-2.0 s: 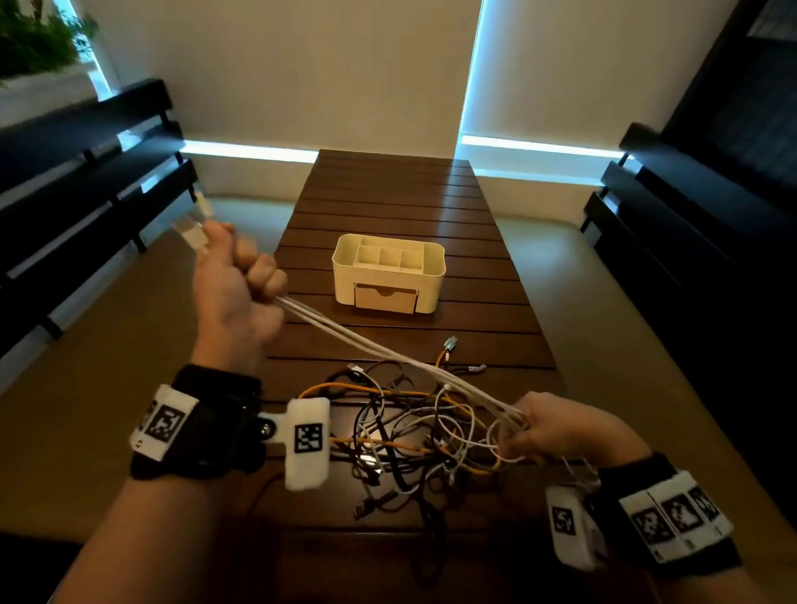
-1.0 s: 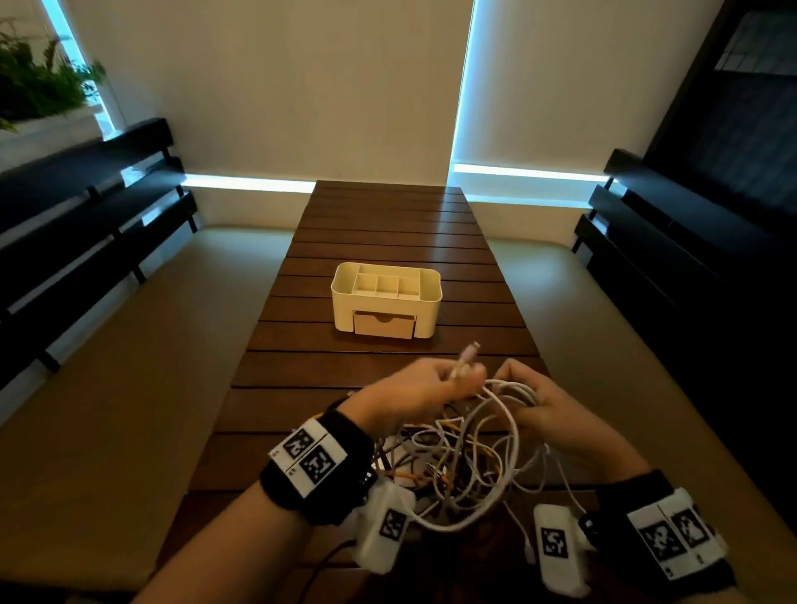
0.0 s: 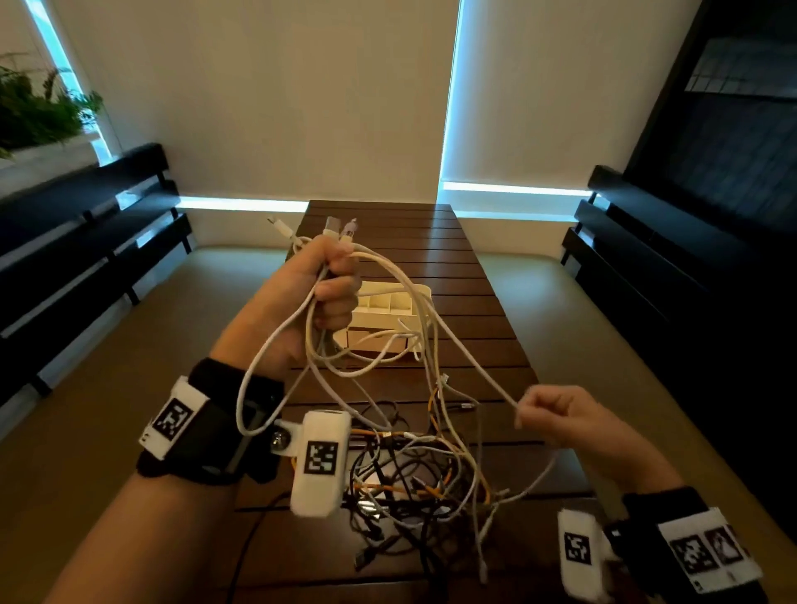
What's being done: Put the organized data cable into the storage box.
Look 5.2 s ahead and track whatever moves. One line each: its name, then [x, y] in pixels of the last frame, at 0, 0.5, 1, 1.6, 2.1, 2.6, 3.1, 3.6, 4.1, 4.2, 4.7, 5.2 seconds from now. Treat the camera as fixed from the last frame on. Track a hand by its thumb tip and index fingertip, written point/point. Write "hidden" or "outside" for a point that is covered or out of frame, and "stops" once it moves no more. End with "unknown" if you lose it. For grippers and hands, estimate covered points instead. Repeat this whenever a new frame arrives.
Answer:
bunch of mostly white data cables: [367, 305] [376, 281] [352, 229] [437, 300] [468, 357] [424, 424] [369, 462] [342, 453] [388, 422] [392, 431] [401, 407] [401, 399]
left hand: [349, 246]/[330, 269] [349, 192]/[329, 224] [307, 124]/[294, 158] [395, 306]/[386, 342] [440, 389]/[438, 388] [352, 422]/[351, 395] [341, 370]/[337, 369] [344, 374]/[346, 398] [394, 373]/[407, 369] [403, 384]/[420, 394] [417, 339]/[419, 343] [405, 336]/[419, 368]
right hand: [512, 414]/[519, 428] [476, 449]/[469, 337] [423, 374]/[421, 405] [498, 284]/[500, 313] [524, 285]/[523, 321] [577, 482]/[594, 503] [502, 433]/[486, 420] [381, 457]/[408, 455] [392, 392]/[386, 380] [415, 350]/[415, 348] [422, 357]/[417, 341] [406, 361]/[430, 343]

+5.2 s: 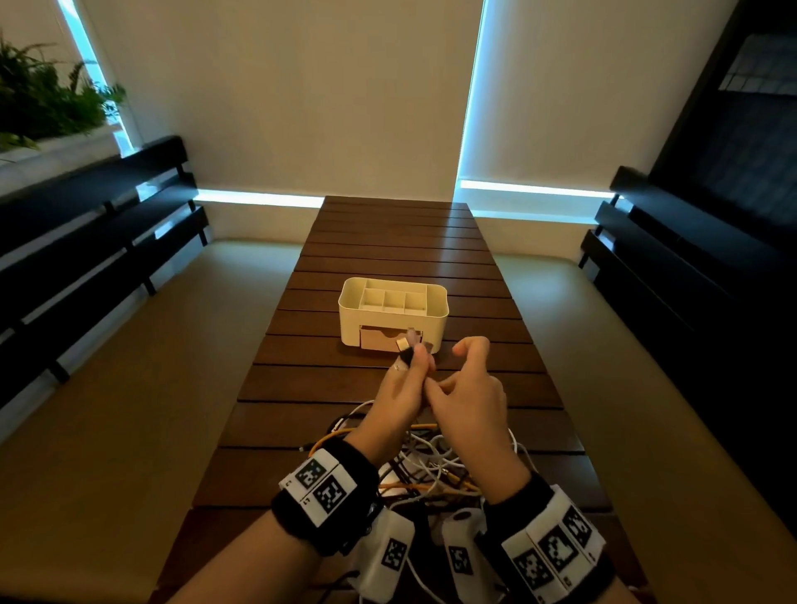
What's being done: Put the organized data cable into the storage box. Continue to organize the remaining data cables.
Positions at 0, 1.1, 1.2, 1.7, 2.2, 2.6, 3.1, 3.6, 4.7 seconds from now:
bunch of mostly white data cables: [417, 405] [345, 340] [345, 341] [345, 374] [430, 415] [386, 401] [384, 387] [387, 382] [382, 421]
left hand: [422, 339]/[437, 373] [230, 216]/[268, 237] [230, 215]/[268, 234] [384, 322]/[383, 314] [457, 401]/[460, 389] [416, 347]/[403, 320] [405, 316]/[419, 324] [410, 314]/[425, 328] [400, 379]/[394, 371]
right hand: [423, 366]/[449, 348] [431, 397]/[427, 388] [420, 398]/[421, 399] [447, 386]/[448, 403] [469, 355]/[465, 312] [449, 449]/[436, 448] [475, 420]/[465, 399] [412, 440]/[398, 411] [553, 324]/[533, 322]

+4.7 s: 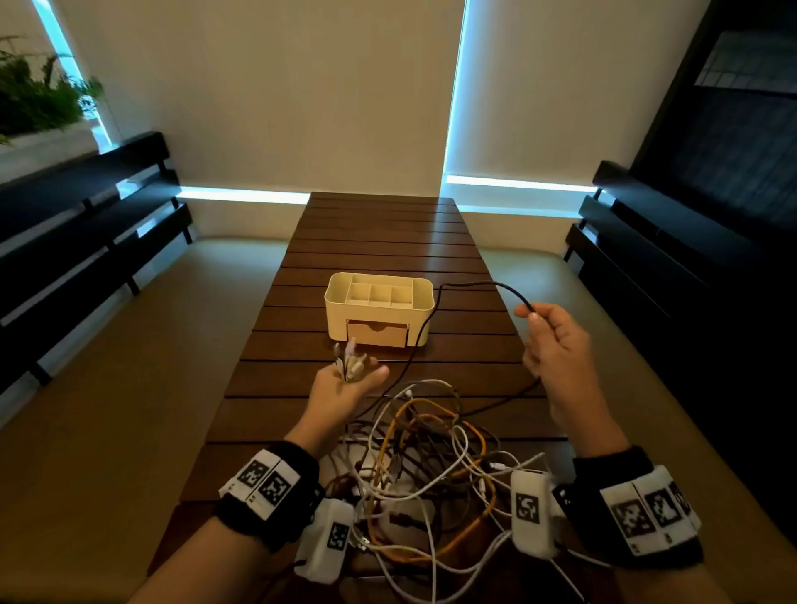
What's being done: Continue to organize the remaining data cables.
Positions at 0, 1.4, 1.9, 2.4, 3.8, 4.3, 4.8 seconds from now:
bunch of mostly white data cables: [367, 411] [251, 334] [252, 330] [252, 326] [407, 336] [313, 213] [306, 252]
orange data cable: [430, 479] [430, 479] [416, 483] [387, 491] stops
left hand: [384, 370]/[379, 362] [93, 185]/[125, 258] unknown
right hand: [531, 312]/[511, 310] [394, 468]/[393, 469] unknown

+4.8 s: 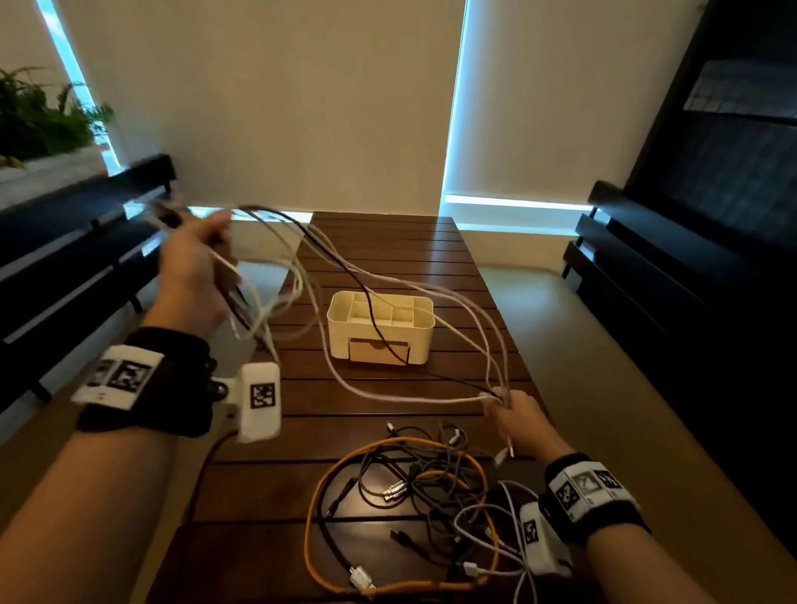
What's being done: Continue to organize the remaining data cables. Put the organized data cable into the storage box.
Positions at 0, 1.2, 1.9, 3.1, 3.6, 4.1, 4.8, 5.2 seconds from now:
bunch of mostly white data cables: [311, 274] [332, 342] [337, 416] [380, 387] [375, 394] [368, 403] [364, 399] [358, 404]
left hand: [247, 217]/[233, 235] [338, 345]/[335, 346] [355, 430]/[342, 423] [423, 337]/[423, 333] [422, 346]/[438, 363] [427, 376]/[437, 372] [431, 393]/[428, 397] [423, 387]/[428, 381]
right hand: [478, 393]/[484, 415] [364, 421]/[377, 350] [433, 481]/[434, 476] [410, 355]/[393, 336] [411, 376]/[428, 370] [385, 349]/[372, 348] [409, 345]/[402, 328] [382, 369]/[379, 328]

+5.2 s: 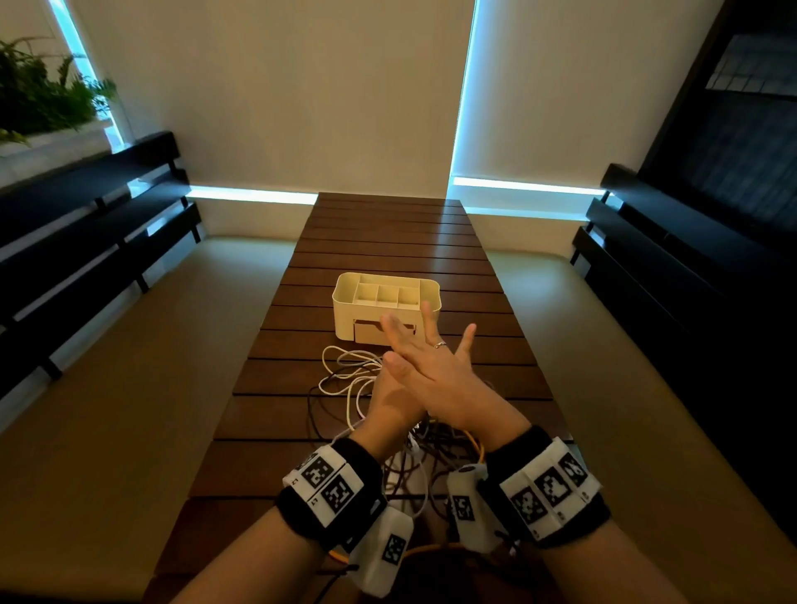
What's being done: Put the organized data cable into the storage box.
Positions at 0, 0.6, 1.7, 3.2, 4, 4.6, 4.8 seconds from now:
bunch of mostly white data cables: [364, 384] [393, 377] [303, 308] [318, 357] [320, 341] [313, 372] [312, 375]
left hand: [429, 368]/[434, 362] [433, 344]/[436, 350] [205, 158]/[237, 225] [330, 267]/[324, 256] [292, 208]/[312, 234] [294, 294]/[251, 283] [255, 294]/[250, 268]
right hand: [389, 349]/[386, 308] [399, 374]/[385, 372] [463, 331]/[455, 327] [453, 375]/[444, 373] [438, 397]/[440, 408] [461, 341]/[469, 345] [392, 388]/[391, 364]

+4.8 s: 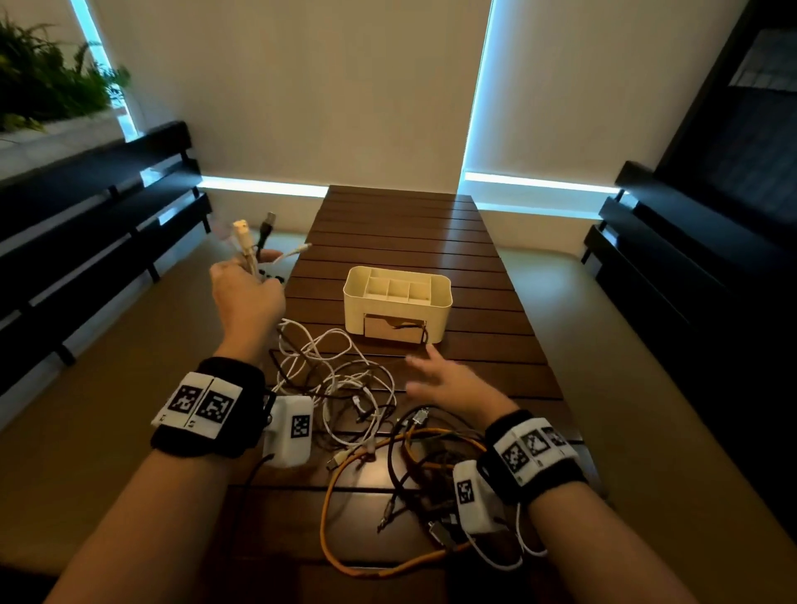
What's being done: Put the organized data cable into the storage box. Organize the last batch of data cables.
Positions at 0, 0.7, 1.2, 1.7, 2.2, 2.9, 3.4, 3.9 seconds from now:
bunch of mostly white data cables: [324, 367] [352, 384] [356, 380] [364, 371] [377, 371] [368, 356] [368, 357] [347, 364]
left hand: [269, 286]/[265, 259] [340, 345]/[338, 340] [364, 361]/[360, 326] [391, 322]/[407, 350] [424, 337]/[442, 332] [378, 283]/[381, 307] [365, 259]/[376, 278] [363, 300]/[332, 285]
right hand: [404, 383]/[402, 359] [417, 436]/[424, 449] [461, 373]/[447, 372] [423, 345]/[431, 330] [423, 345]/[420, 341] [454, 398]/[456, 419] [446, 388]/[442, 407] [470, 382]/[460, 399]

